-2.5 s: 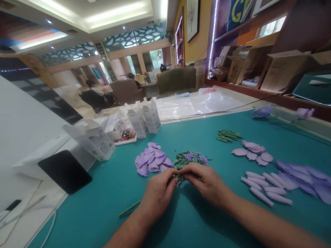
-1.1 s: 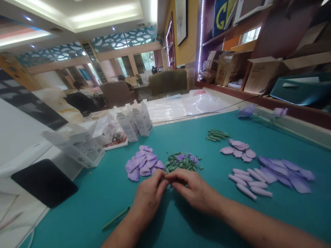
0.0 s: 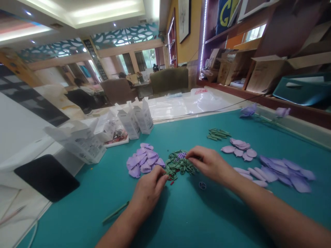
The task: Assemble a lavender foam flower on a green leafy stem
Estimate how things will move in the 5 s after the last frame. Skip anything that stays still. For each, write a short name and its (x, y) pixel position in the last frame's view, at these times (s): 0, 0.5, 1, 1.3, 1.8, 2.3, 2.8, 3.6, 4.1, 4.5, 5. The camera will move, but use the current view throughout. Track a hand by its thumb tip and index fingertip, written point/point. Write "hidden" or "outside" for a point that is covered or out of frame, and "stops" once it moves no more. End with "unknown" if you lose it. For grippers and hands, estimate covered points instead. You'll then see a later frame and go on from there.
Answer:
green leafy flower stem: (119, 211) (119, 209) (118, 208) (119, 208) (122, 207) (124, 205) (123, 201) (118, 204) stops
left hand: (166, 176)/(165, 181) (167, 176)/(165, 181) (165, 175)/(165, 179) (167, 177)/(166, 182) (171, 181)/(169, 186) (173, 182)/(172, 186) (173, 180)/(173, 185) (165, 175)/(166, 177) (166, 176)/(167, 179) (168, 177)/(169, 180) (168, 178)/(170, 182)
right hand: (189, 160)/(184, 162) (203, 165)/(201, 170) (200, 164)/(198, 169) (200, 164)/(199, 168) (190, 172)/(189, 173) (179, 181)/(179, 179) (172, 179)/(177, 183) (190, 161)/(187, 164) (194, 171)/(192, 174) stops

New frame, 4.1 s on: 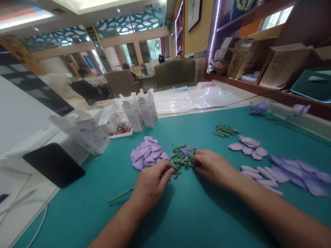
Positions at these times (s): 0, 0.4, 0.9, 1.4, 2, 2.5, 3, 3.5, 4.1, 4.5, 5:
left hand: (171, 170)/(172, 172) (173, 171)/(173, 174) (173, 172)/(174, 176) (173, 172)/(174, 176) (174, 173)/(175, 176) (174, 173)/(175, 176) (175, 173)/(176, 176) (175, 173)/(176, 177) (177, 175)/(178, 178) (177, 175)/(178, 177) (172, 170)/(172, 173)
right hand: (199, 166)/(197, 170) (197, 168)/(196, 170) (198, 167)/(196, 169) (199, 168)/(195, 170) (196, 167)/(194, 173) (185, 168)/(183, 165) (182, 167)/(183, 167) (181, 165)/(185, 166) (180, 171)/(180, 171) (181, 171)/(177, 173) (181, 172)/(168, 170)

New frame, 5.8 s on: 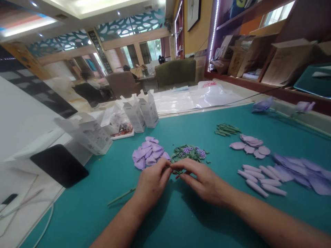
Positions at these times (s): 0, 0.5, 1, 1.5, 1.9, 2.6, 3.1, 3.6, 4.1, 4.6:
left hand: (169, 168)/(170, 170) (167, 164)/(166, 167) (168, 166)/(168, 168) (169, 167)/(169, 168) (170, 167)/(170, 170) (172, 170)/(173, 172) (173, 170)/(173, 174) (177, 175)/(176, 177) stops
right hand: (182, 175)/(169, 170) (182, 179)/(173, 179) (190, 165)/(184, 168) (202, 149)/(197, 151) (204, 155)/(202, 159) (198, 163)/(198, 164) (201, 162)/(201, 166) (187, 169)/(182, 170) (186, 169)/(181, 172) (185, 168)/(181, 173)

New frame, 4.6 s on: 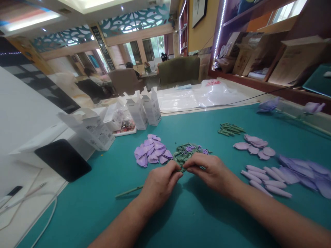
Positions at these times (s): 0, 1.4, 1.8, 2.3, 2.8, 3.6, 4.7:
left hand: (179, 174)/(179, 177) (177, 173)/(174, 181) (178, 174)/(174, 183) (178, 173)/(177, 179) (177, 171)/(179, 175) (181, 179)/(177, 185) (182, 182)/(179, 187)
right hand: (188, 167)/(184, 171) (191, 166)/(189, 172) (192, 166)/(190, 173) (191, 163)/(187, 166) (193, 161)/(190, 165) (210, 141)/(206, 141) (211, 150)/(206, 147)

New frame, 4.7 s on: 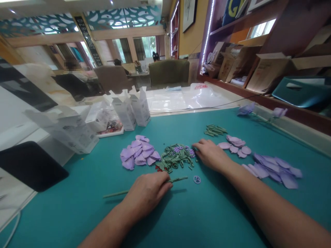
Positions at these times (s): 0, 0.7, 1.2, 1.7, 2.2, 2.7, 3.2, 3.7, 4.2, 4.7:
green leafy flower stem: (119, 194) (119, 194) (118, 194) (119, 194) (119, 194) (119, 194) (118, 196) (117, 191) (113, 198) (114, 196)
small green plastic stem sleeve: hidden hidden hidden hidden hidden hidden hidden (183, 157) (177, 165) (175, 168)
left hand: (169, 184)/(166, 189) (169, 184)/(166, 189) (169, 184)/(166, 189) (169, 183)/(166, 190) (169, 184)/(166, 189) (169, 184)/(166, 189) (167, 181)/(166, 186) (166, 173)/(170, 173) (165, 173)/(168, 175) (166, 173)/(165, 181)
right hand: (197, 150)/(193, 148) (200, 154)/(196, 154) (200, 154)/(198, 156) (200, 154)/(196, 154) (200, 149)/(195, 149) (202, 154)/(200, 156) (204, 156)/(201, 158) (188, 160)/(184, 160) (180, 163)/(179, 167) (179, 165)/(177, 169)

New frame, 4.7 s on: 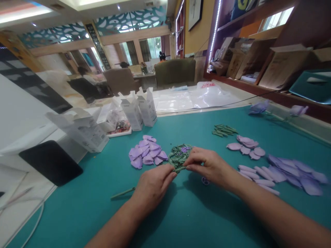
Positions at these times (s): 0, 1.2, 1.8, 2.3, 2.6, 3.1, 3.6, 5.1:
green leafy flower stem: (125, 193) (126, 193) (124, 193) (128, 196) (128, 197) (124, 196) (122, 196) (116, 198)
left hand: (174, 173)/(173, 180) (174, 176)/(172, 184) (175, 177)/(175, 181) (177, 177)/(176, 169) (177, 175)/(176, 171) (177, 177)/(178, 175) (171, 174)/(174, 172) (159, 168)/(168, 156)
right hand: (187, 166)/(185, 169) (186, 168)/(184, 173) (183, 171)/(182, 174) (186, 175)/(185, 175) unknown

